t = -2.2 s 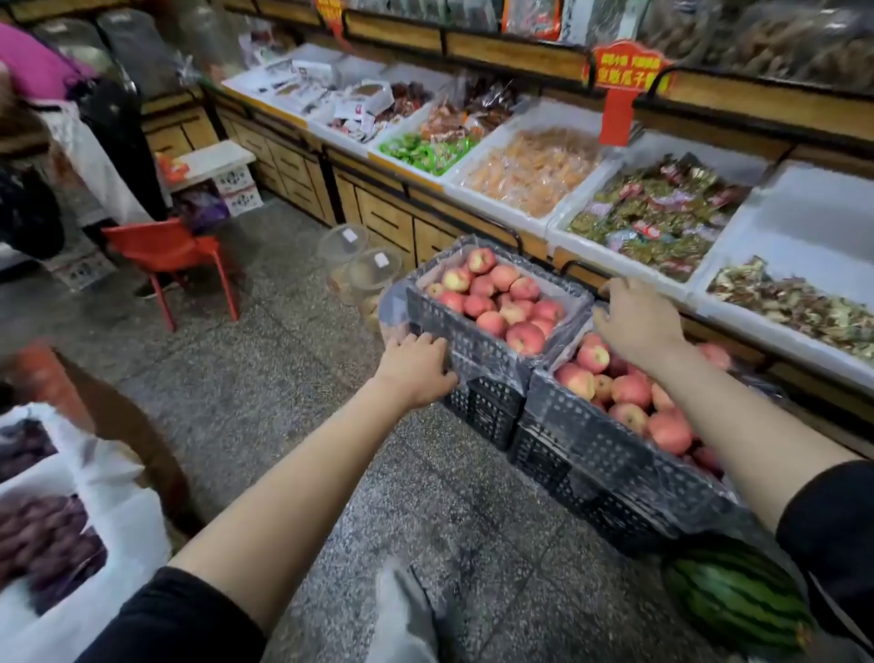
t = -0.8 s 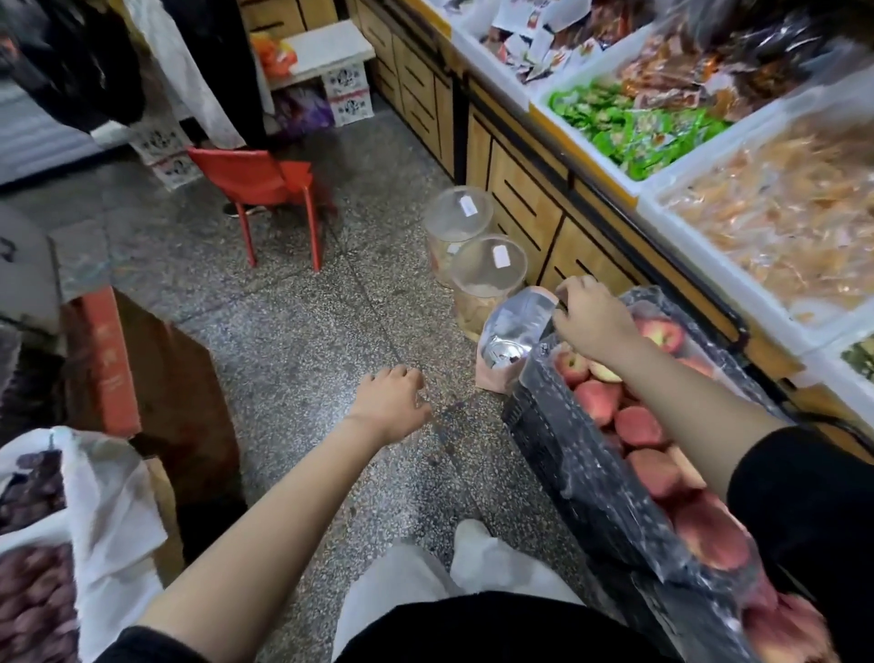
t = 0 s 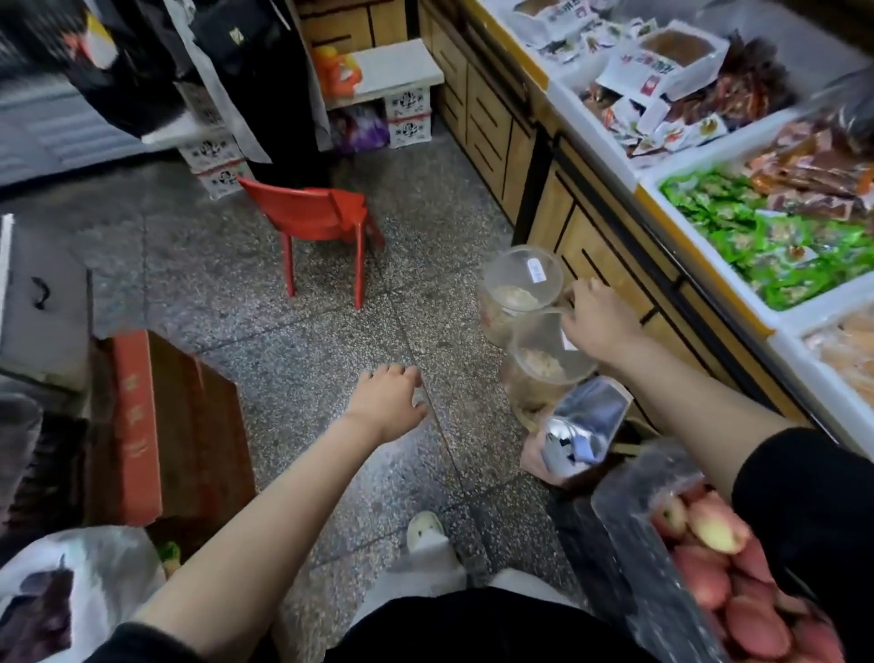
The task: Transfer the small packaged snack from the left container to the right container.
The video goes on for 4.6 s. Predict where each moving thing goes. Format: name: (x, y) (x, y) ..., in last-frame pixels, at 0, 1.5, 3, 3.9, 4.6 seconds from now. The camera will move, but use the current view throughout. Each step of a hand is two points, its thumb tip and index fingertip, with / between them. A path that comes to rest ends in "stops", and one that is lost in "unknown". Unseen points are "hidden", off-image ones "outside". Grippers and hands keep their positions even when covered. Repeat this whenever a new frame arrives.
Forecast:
left hand: (428, 398)/(418, 377) (385, 135)/(380, 133) (436, 29)/(435, 33) outside outside
right hand: (566, 305)/(570, 288) (471, 84)/(475, 77) (514, 13)/(518, 14) outside (494, 1)/outside

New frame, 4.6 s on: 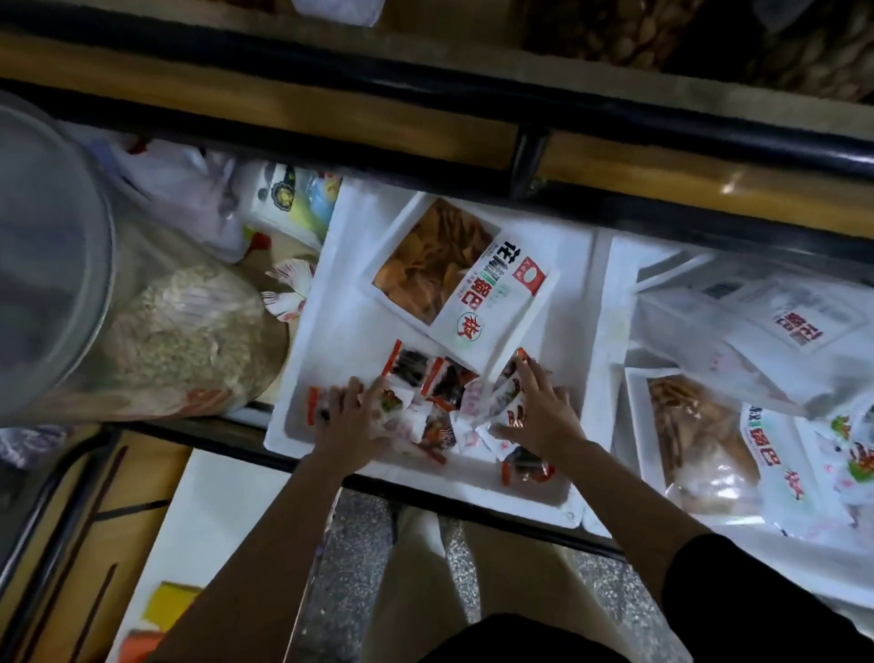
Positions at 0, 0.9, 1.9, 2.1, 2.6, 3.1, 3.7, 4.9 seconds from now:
large rice cracker bag: (765, 332) (765, 332) (765, 332) (765, 332) (765, 332) (790, 315) (793, 374) (550, 363)
small white snack packet: (392, 402) (406, 393) (768, 446) (856, 474) hidden hidden hidden hidden
small white snack packet: (503, 399) (497, 446) (837, 531) outside hidden hidden hidden hidden
left hand: (393, 430)/(376, 373) (416, 398)/(399, 379) (775, 453)/(762, 429) outside/(852, 451) (786, 458)/(784, 432) (744, 385)/(763, 366) (785, 370)/(770, 388) (504, 277)/(506, 271)
right hand: (491, 432)/(516, 352) (480, 450)/(501, 436) (821, 531)/(847, 522) outside outside (860, 381)/(853, 394) (809, 421)/(845, 386) (648, 358)/(651, 384)

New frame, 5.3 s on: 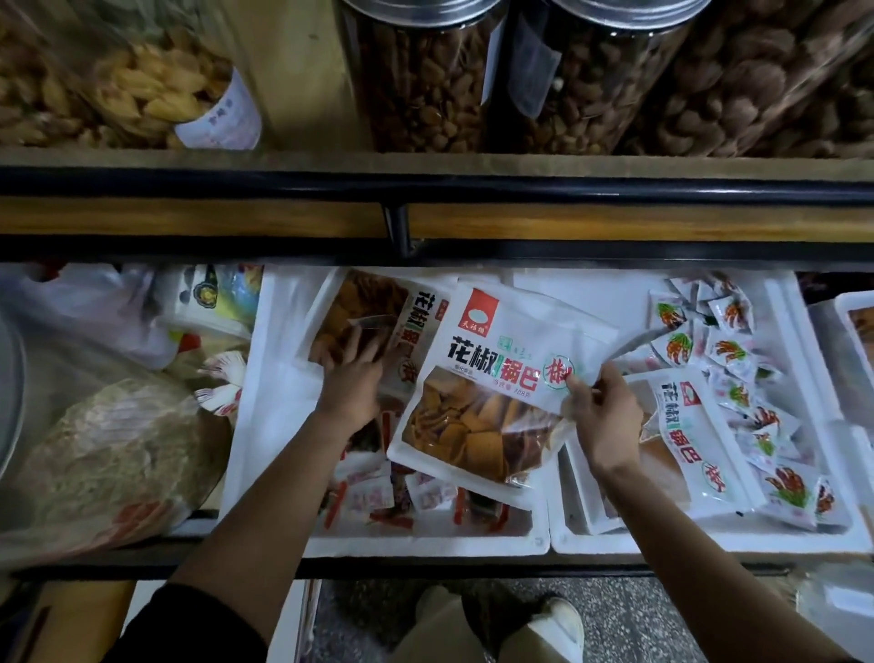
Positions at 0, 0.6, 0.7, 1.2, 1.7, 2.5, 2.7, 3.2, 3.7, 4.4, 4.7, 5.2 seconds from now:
large rice cracker bag: (380, 321) (366, 307) (369, 304) (364, 298) stops
large rice cracker bag: (498, 390) (499, 351) (490, 342) (484, 325) stops
small white snack packet: (369, 492) (369, 492) (369, 492) (369, 492) (379, 491) (488, 431) (641, 418) (744, 394) (746, 411) stops
small white snack packet: (430, 489) (430, 489) (430, 489) (430, 489) (426, 503) (589, 445) (729, 434) (823, 426) hidden hidden hidden hidden
bunch of red-edged snack packets: hidden hidden hidden hidden hidden hidden hidden hidden hidden (505, 466) (478, 471) (464, 491)
left hand: (388, 392)/(397, 336) (362, 347)/(371, 311) (364, 333)/(367, 297) (396, 378)/(397, 369) (377, 502)/(376, 455) (495, 432)/(483, 420) (658, 423)/(634, 392) (778, 402)/(732, 371) (726, 432)/(719, 406) (507, 511)/(502, 491) (410, 468)/(397, 422) (429, 475)/(422, 428)
right hand: (572, 373)/(574, 380) (565, 315)/(573, 334) (564, 299)/(568, 313) (506, 419)/(532, 380) (444, 499)/(436, 460) (592, 463)/(592, 440) (732, 454)/(727, 428) (831, 424)/(827, 420) (833, 490)/(810, 459) (599, 508)/(576, 469) (473, 465)/(472, 408) (450, 506)/(453, 454)

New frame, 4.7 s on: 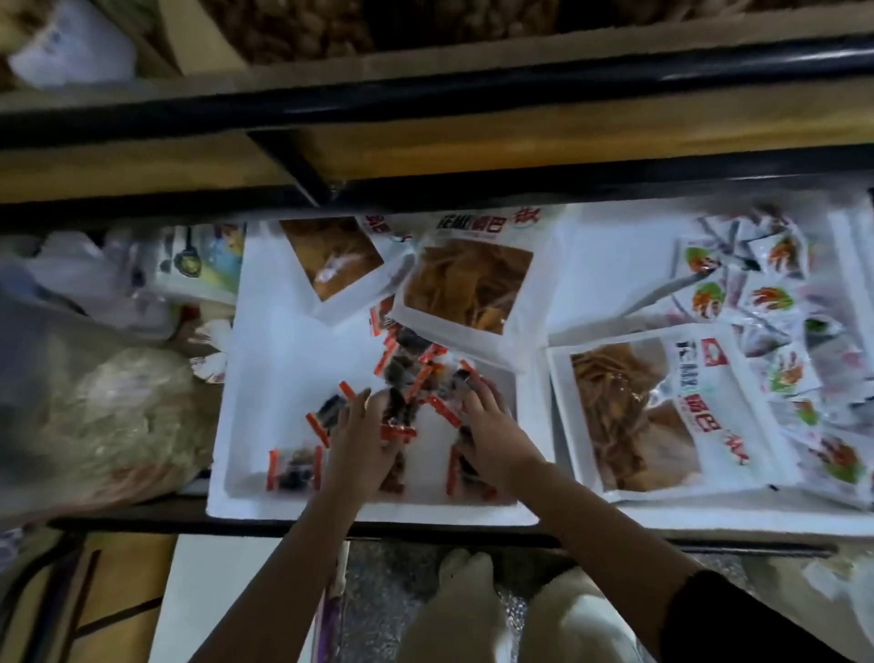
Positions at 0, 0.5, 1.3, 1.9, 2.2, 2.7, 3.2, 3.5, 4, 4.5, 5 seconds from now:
bunch of red-edged snack packets: (393, 417) (398, 431) (362, 439) (428, 404) (682, 358) outside outside hidden hidden hidden hidden
bunch of red-edged snack packets: (467, 437) (456, 457) (464, 479) (528, 395) (780, 383) outside outside outside hidden hidden hidden
red-edged dark snack packet: hidden hidden hidden hidden hidden (861, 479) (861, 479) (868, 470) outside outside outside
left hand: (399, 434)/(385, 387) (419, 441)/(414, 393) (371, 448)/(367, 419) (441, 401)/(428, 380) (714, 369)/(681, 339) outside outside outside/(840, 436) outside outside (869, 497)/(841, 480)
right hand: (461, 431)/(461, 371) (438, 472)/(446, 420) (465, 477)/(451, 454) (523, 403)/(537, 398) (772, 394)/(776, 378) outside outside outside outside outside (860, 485)/(854, 457)

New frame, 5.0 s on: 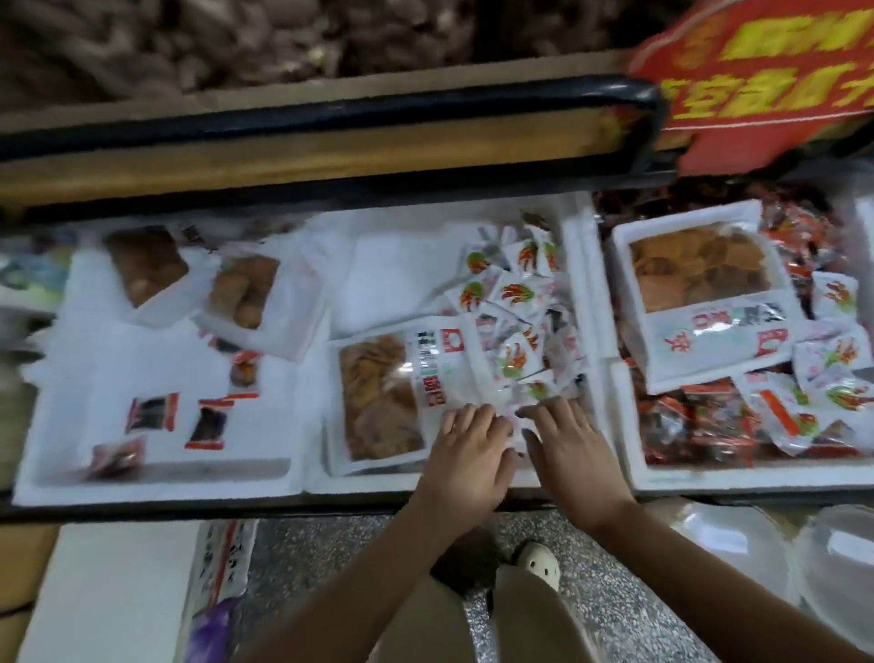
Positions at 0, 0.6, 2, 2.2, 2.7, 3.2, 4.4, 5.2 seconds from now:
bunch of red-edged snack packets: hidden hidden hidden (165, 458) (188, 426) (199, 440) (376, 371) (727, 417)
bunch of red-edged snack packets: hidden hidden (221, 435) (229, 435) (218, 441) (226, 449) (459, 412) hidden
left hand: (508, 448)/(504, 437) (148, 472)/(142, 443) (173, 402)/(187, 393) (148, 435)/(141, 408) (188, 446)/(164, 387) (188, 446)/(170, 416) (394, 384)/(372, 369) (825, 313)/(810, 282)
right hand: (526, 442)/(521, 419) (230, 412)/(221, 367) (221, 428)/(204, 398) (230, 467)/(213, 401) (202, 468)/(229, 417) (210, 463)/(222, 429) (440, 420)/(465, 381) outside

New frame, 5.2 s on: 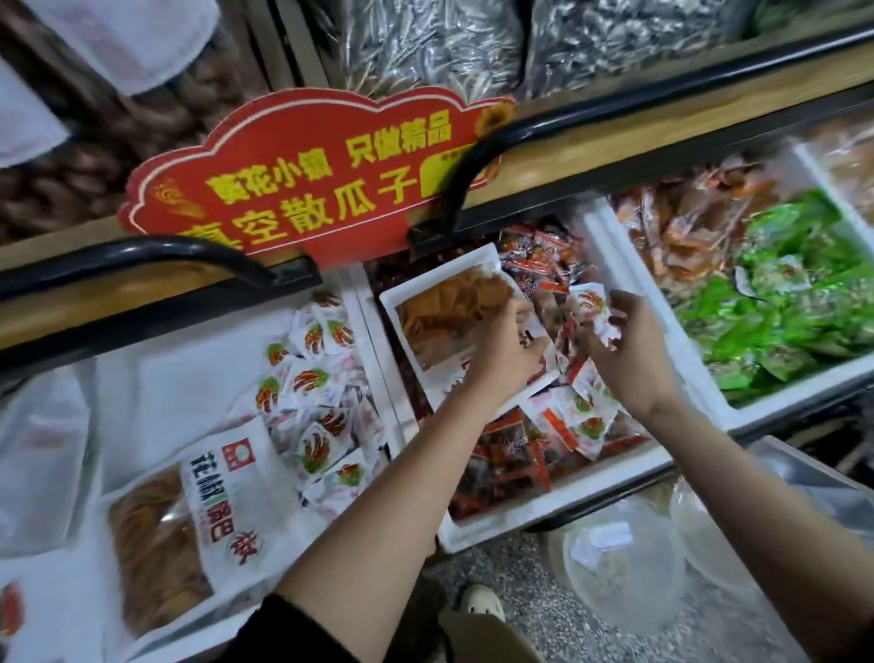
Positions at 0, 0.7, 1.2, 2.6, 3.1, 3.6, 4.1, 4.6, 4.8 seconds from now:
large rice cracker bag: (205, 526) (205, 526) (205, 526) (205, 526) (205, 526) (205, 526) (197, 550) outside outside
red-edged dark snack packet: outside outside outside (183, 503) (465, 432) (473, 465) (473, 465) hidden hidden
red-edged dark snack packet: outside outside outside (201, 544) (547, 443) hidden hidden hidden hidden
left hand: (544, 339)/(531, 313) (281, 588)/(285, 584) outside (114, 549)/(119, 525) (463, 444)/(453, 444) (294, 441)/(295, 421) (188, 471)/(173, 478) outside outside
right hand: (578, 330)/(607, 296) (341, 531)/(352, 526) (39, 645)/(32, 620) (188, 554)/(212, 531) (527, 442)/(551, 437) (407, 499)/(414, 462) (275, 560)/(280, 565) (96, 620)/(85, 638) outside

